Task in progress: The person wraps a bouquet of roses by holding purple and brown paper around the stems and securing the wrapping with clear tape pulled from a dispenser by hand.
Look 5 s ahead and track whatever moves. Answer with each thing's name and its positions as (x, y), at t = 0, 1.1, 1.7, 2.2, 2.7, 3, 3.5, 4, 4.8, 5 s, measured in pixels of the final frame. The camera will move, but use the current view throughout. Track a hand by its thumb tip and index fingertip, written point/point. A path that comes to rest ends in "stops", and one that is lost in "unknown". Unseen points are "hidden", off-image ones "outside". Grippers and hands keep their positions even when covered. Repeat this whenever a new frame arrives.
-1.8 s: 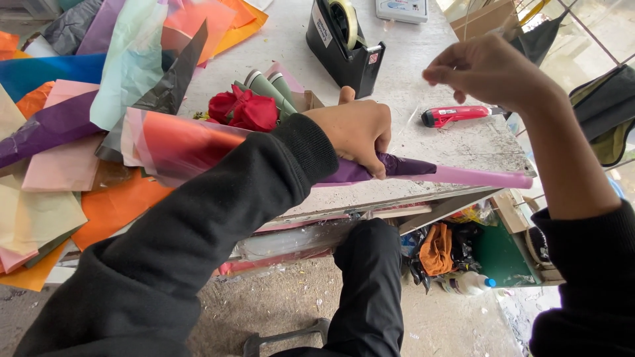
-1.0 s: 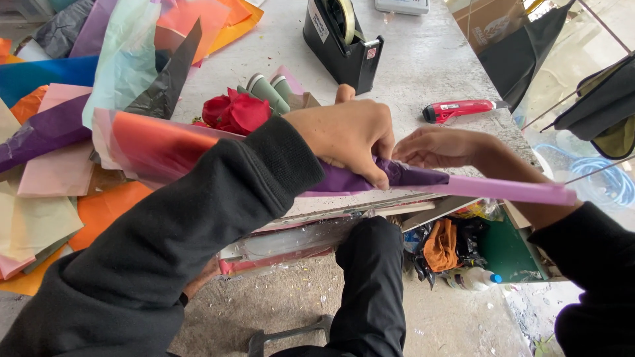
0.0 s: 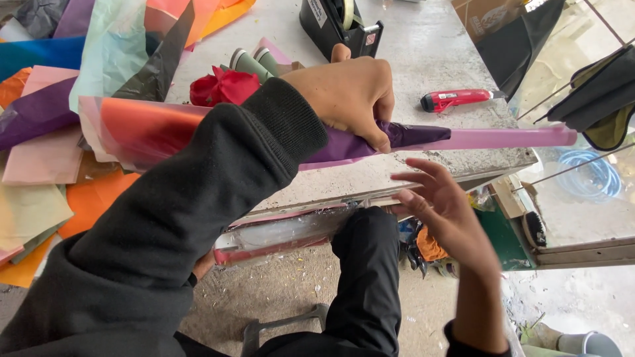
wrapped bouquet of red roses: (283, 114) (297, 119) (303, 132) (305, 134) (308, 135) (307, 141) (290, 169) (274, 171) (260, 179) (259, 177)
strip of clear tape: hidden hidden (392, 161) (395, 165) (393, 168) (385, 177) (359, 214) (334, 224) (320, 231) (315, 229)
left hand: (387, 153)/(371, 137) (385, 164)/(363, 141) (380, 173)/(380, 158) (376, 174)/(375, 158) (380, 174)/(380, 161) (372, 185)/(375, 172) (344, 217)/(350, 199) (314, 253)/(319, 245) (332, 231)/(339, 237) (328, 222)/(328, 226)
right hand: (409, 197)/(400, 168) (392, 178)/(411, 165) (418, 164)/(429, 172) (406, 185)/(426, 152) (400, 156)/(401, 158) (385, 169)/(396, 167) (362, 231)/(365, 210) (346, 234)/(341, 224) (361, 203)/(359, 200) (372, 188)/(371, 184)

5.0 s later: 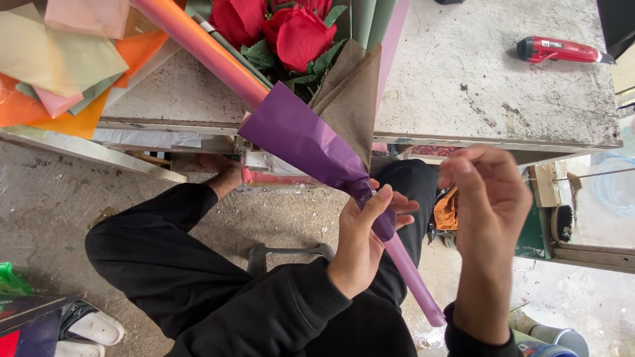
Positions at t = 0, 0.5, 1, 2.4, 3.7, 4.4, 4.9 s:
wrapped bouquet of red roses: (317, 121) (323, 110) (327, 100) (340, 100) (342, 111) (326, 116) (328, 116)
strip of clear tape: (369, 194) (355, 201) (338, 203) (346, 209) (349, 220) (333, 224) (335, 225)
left hand: (388, 191)/(385, 194) (380, 188)/(366, 211) (367, 194)/(351, 206) (374, 203)/(354, 223) (296, 161)/(308, 160) (278, 176)/(288, 163) (288, 174)/(296, 176)
right hand: (459, 164)/(458, 160) (344, 114)/(347, 102) (295, 55)/(316, 63) (251, 43)/(290, 59) (434, 180)/(418, 184) (337, 188)/(340, 186) (386, 214)/(382, 214)

